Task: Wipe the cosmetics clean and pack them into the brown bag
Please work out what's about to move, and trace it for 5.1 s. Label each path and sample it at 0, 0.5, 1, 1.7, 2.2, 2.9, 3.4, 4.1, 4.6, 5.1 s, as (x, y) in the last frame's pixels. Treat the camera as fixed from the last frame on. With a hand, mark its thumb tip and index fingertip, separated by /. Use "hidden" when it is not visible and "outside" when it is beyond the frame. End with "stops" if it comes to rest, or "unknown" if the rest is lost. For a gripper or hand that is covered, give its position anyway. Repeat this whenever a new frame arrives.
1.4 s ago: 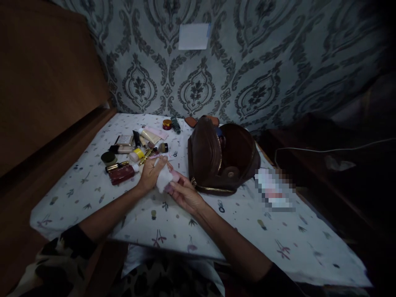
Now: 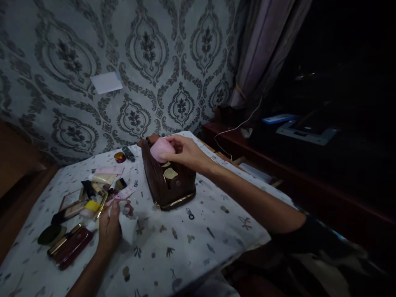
white wipe: (128, 224) (133, 229) (138, 232) (139, 230) (136, 226) (120, 161) (121, 159) (119, 212) (125, 223) (122, 216)
pink jar: (162, 150) (161, 158) (161, 156) (163, 158) stops
red jar with gold lid: (120, 157) (120, 157) (120, 157) (120, 157) (120, 157) hidden hidden (134, 200) (137, 208) (140, 205)
left hand: (117, 201)/(127, 205) (128, 206)/(136, 214) (138, 213)/(144, 218) (145, 217)/(145, 210) (133, 210)/(138, 209) (118, 154)/(119, 150) (125, 157)/(121, 153) (129, 210)/(130, 195) (123, 201)/(123, 205) (114, 201)/(122, 197)
right hand: (159, 157)/(160, 143) (158, 160)/(162, 157) (160, 158)/(163, 156) (138, 169)/(138, 173) (129, 209)/(133, 219) (132, 220)/(131, 225) (133, 220)/(131, 224) (133, 194)/(126, 198) (126, 220)/(126, 206) (124, 221)/(126, 202)

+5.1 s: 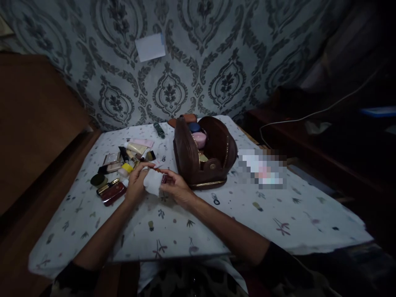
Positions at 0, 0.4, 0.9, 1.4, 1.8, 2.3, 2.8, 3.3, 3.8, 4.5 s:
red jar with gold lid: (165, 178) (157, 172) (157, 187) (161, 177) (162, 179) (158, 185) (159, 180) (153, 188) (157, 181) (154, 184)
left hand: (148, 168)/(154, 166) (161, 180)/(157, 166) (146, 169)/(152, 176) (158, 178)/(159, 166) (164, 185)/(158, 170) (150, 171)/(156, 166) (160, 180)/(160, 174) (152, 171)/(153, 172) (150, 180)/(159, 165) (152, 185)/(157, 170)
right hand: (157, 186)/(158, 171) (158, 184)/(156, 174) (157, 182)/(152, 179) (163, 175)/(162, 169) (163, 176)/(164, 175) (161, 177)/(158, 176) (159, 179)/(159, 177) (152, 193)/(153, 183) (162, 172)/(155, 179) (155, 183)/(155, 179)

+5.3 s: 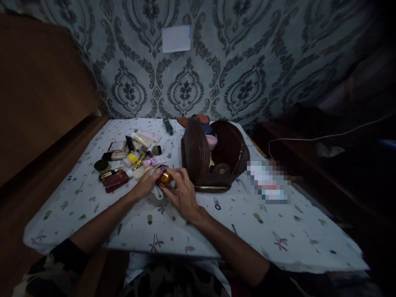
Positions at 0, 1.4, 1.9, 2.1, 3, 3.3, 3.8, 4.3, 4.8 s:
white wipe: (157, 188) (163, 188) (162, 186) (162, 184) (159, 183) (163, 180) (166, 182) (169, 193) (111, 156)
red jar with gold lid: (164, 177) (213, 150) stops
left hand: (161, 167)/(169, 169) (172, 188)/(170, 179) (171, 187)/(169, 180) (173, 184)/(169, 185) (166, 181)/(164, 182) (170, 179)/(170, 182) (173, 178)/(169, 182) (173, 193)/(175, 190) (110, 146)/(114, 141)
right hand: (163, 185)/(163, 169) (219, 155)/(211, 143) (223, 144)/(217, 138) (206, 182)/(209, 189) (227, 171)/(223, 174) (230, 174)/(228, 185) (223, 177)/(221, 180) (182, 186)/(182, 195) (154, 177)/(154, 175)

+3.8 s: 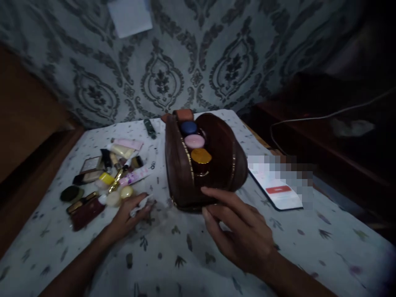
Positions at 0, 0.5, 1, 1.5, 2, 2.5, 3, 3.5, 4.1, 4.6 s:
white wipe: (142, 210) (140, 233) (53, 197) (84, 188) (109, 182) (130, 176) (110, 195) (96, 181) (84, 193) (135, 228)
small jar with black lid: (137, 163) (137, 163) (137, 163) (139, 166) (141, 169) (143, 172) (143, 195) (143, 190) (138, 197) hidden
left hand: (148, 205)/(149, 206) (141, 239)/(152, 221) (46, 185)/(55, 175) (127, 176)/(132, 170) (138, 168)/(140, 162) (134, 176)/(135, 167) (113, 189)/(121, 180) (104, 182)/(100, 176) (105, 190)/(102, 175) (138, 225)/(150, 205)
right hand: (206, 209)/(204, 215) (147, 233)/(149, 245) (122, 209)/(126, 203) (128, 208)/(130, 203) (128, 208)/(132, 202) (127, 203)/(136, 187) (125, 209)/(133, 190) (130, 204)/(133, 189) (118, 214)/(121, 193) (127, 228)/(128, 205)

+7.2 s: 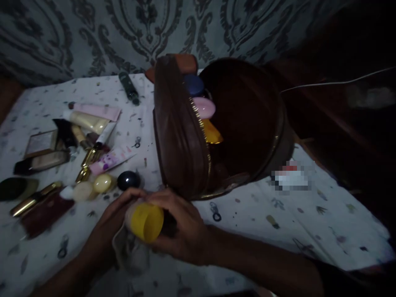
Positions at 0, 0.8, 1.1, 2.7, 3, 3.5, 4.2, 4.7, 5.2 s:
white wipe: (129, 247) (121, 269) (147, 276) (157, 263) (159, 255) (160, 236) (154, 248) (137, 227) (121, 209)
small jar with black lid: (129, 181) (129, 181) (129, 181) (129, 181) (129, 181) (129, 181) (129, 181) (135, 188) (142, 194)
bottle with yellow cap: (144, 221) (143, 245) (224, 268) hidden (200, 173) stops
left hand: (135, 200)/(144, 198) (127, 249)/(139, 227) (140, 259)/(151, 235) (152, 258)/(173, 251) (154, 255)/(171, 245) (160, 234)/(176, 226) (157, 242)/(170, 239) (129, 199)/(136, 182) (126, 206)/(132, 198)
right hand: (140, 247)/(142, 203) (148, 269)/(127, 256) unknown

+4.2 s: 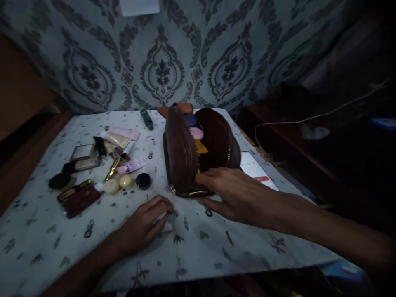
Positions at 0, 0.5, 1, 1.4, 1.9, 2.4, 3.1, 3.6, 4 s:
white wipe: (163, 219) (152, 206) (142, 194) (138, 204) (135, 202) (137, 207) (130, 208) (126, 198) (132, 207)
small jar with black lid: (143, 181) (147, 187) (152, 193) (148, 208) (152, 195) (150, 196) (148, 203) (143, 204) (145, 210)
left hand: (165, 216)/(174, 214) (148, 187)/(152, 177) (145, 191)/(149, 187) (143, 196)/(147, 195) (139, 195)/(149, 183) (151, 207)/(153, 192) (137, 202)/(147, 196) (135, 190)/(138, 193) (143, 198)/(149, 200)
right hand: (201, 199)/(198, 191) (178, 226)/(172, 229) (145, 207)/(144, 182) (138, 222)/(137, 202) (138, 214)/(139, 194) (155, 200)/(135, 204) (145, 210)/(147, 189) (144, 208)/(146, 192) (145, 211)/(147, 194)

